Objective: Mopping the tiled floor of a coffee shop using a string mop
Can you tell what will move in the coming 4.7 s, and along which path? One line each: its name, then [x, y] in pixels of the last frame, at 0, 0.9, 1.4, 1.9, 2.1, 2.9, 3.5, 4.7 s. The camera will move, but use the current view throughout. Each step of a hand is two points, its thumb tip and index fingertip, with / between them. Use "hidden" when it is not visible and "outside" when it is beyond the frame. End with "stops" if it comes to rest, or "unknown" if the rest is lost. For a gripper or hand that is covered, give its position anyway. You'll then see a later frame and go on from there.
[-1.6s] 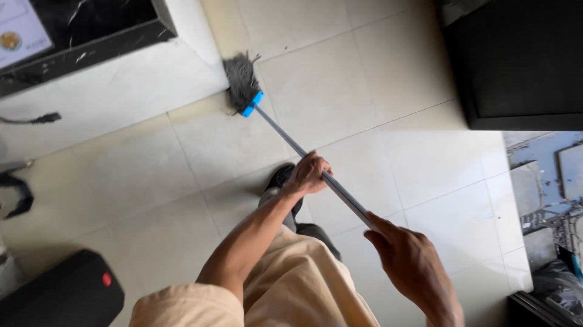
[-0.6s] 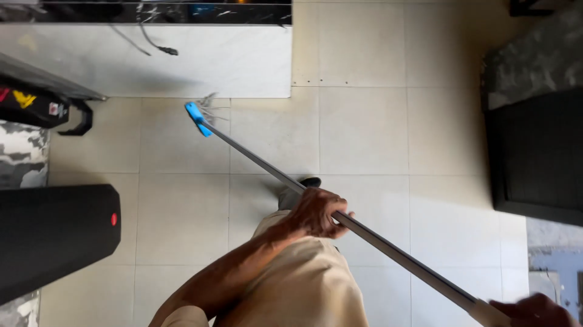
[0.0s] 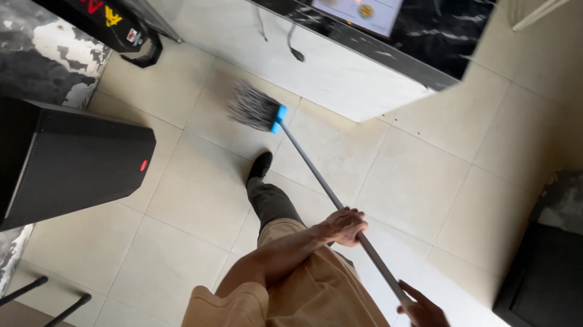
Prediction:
string mop with blue handle: [317, 175] [290, 123] [146, 67] [297, 100] [322, 103] [395, 167] [357, 159] [393, 197]
left hand: [358, 238]/[356, 231] [342, 163]/[342, 164] [199, 100]/[196, 99] [337, 146]/[337, 148] [354, 156]/[353, 150] [422, 223]/[417, 221] [374, 205]/[364, 202] [403, 242]/[395, 241]

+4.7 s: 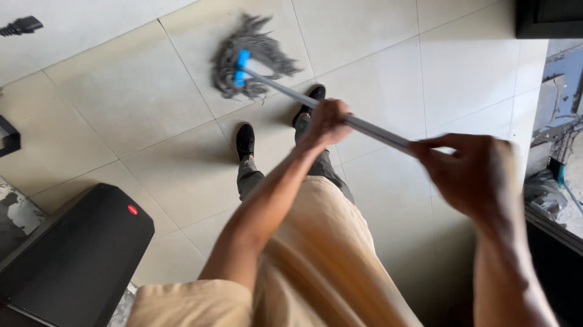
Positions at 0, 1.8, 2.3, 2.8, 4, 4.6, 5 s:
string mop with blue handle: [293, 94] hidden hidden hidden hidden outside outside
right hand: [415, 145]/[419, 143] outside unknown

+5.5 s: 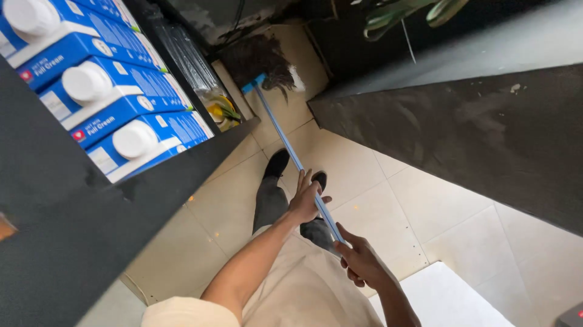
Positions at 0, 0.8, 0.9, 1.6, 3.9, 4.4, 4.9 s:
string mop with blue handle: [289, 147] [305, 111] [303, 126] [307, 132] [330, 253] [314, 142] [330, 216]
left hand: [331, 196]/[320, 194] [307, 158]/[313, 151] [317, 171]/[319, 161] [320, 184]/[305, 178] outside [299, 181]/[308, 171] [331, 282]/[320, 259]
right hand: [337, 242]/[339, 223] [308, 198]/[315, 186] [310, 219]/[317, 205] [302, 217]/[309, 206] outside [319, 230]/[322, 221] outside

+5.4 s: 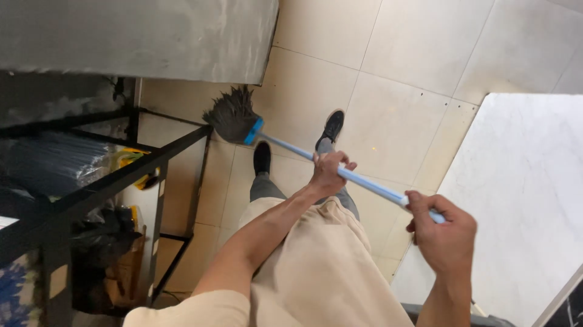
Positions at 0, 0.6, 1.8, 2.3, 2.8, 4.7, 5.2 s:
string mop with blue handle: [302, 153] [378, 30] [438, 91] [469, 42] outside outside outside
left hand: [355, 162]/[347, 166] [444, 56]/[420, 69] [455, 119]/[455, 96] [473, 97]/[461, 94] outside unknown
right hand: [415, 191]/[407, 198] [547, 52]/[534, 95] outside/[577, 160] [545, 133]/[523, 121] outside outside outside

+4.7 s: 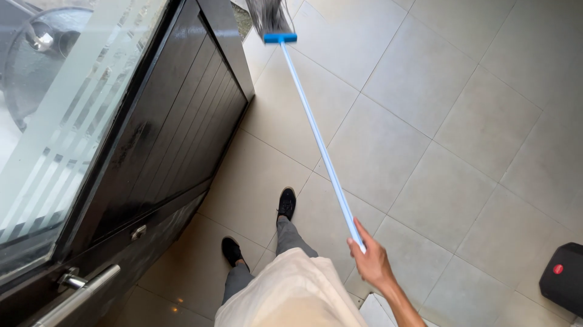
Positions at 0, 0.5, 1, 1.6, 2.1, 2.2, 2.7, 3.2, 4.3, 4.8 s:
string mop with blue handle: [314, 129] [285, 73] [297, 111] [296, 301] [320, 259] [327, 274] outside outside [500, 313] [460, 295]
right hand: [352, 241]/[354, 219] [302, 132]/[306, 119] [325, 191]/[328, 179] outside outside/[337, 312] outside/[344, 321] outside outside outside outside

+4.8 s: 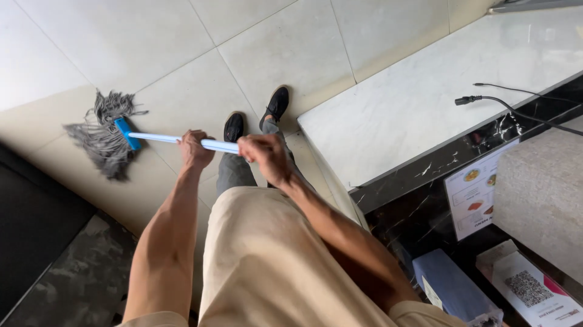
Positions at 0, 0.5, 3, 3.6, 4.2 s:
string mop with blue handle: [168, 139] [415, 26] [264, 145] [118, 220] [395, 112]
left hand: [214, 137]/[212, 142] [469, 54]/[475, 43] [327, 156]/[334, 151] [191, 194]/[187, 195] [442, 125]/[433, 127]

